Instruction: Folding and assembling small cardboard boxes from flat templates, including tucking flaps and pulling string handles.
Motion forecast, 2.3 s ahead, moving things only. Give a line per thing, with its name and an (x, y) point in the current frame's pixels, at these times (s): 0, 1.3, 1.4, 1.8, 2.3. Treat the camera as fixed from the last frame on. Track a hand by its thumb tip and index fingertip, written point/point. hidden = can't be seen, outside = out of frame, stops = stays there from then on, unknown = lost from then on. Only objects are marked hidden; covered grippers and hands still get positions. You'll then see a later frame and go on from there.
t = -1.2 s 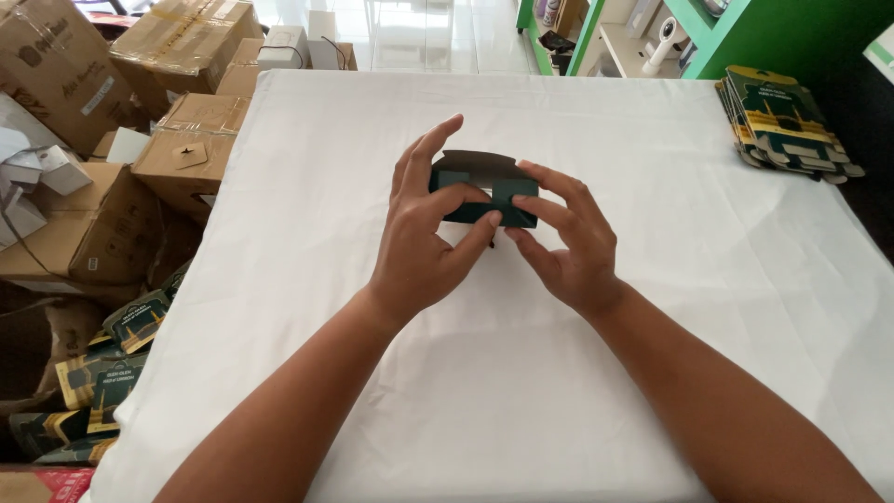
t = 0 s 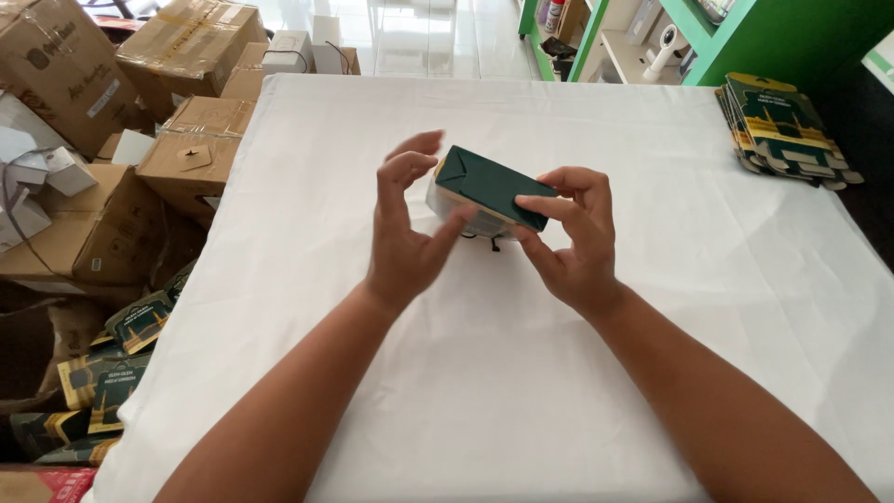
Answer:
small green and gold cardboard box: (489, 193) (507, 220) (494, 206) (501, 222) (503, 225)
left hand: (474, 208)/(431, 163) (494, 272)/(500, 224) (492, 262)/(487, 208) (491, 263)/(503, 239) (489, 260)/(503, 242)
right hand: (514, 225)/(521, 198) (523, 228)/(548, 156) (510, 249)/(537, 156) (502, 242)/(517, 195) (517, 225)/(534, 203)

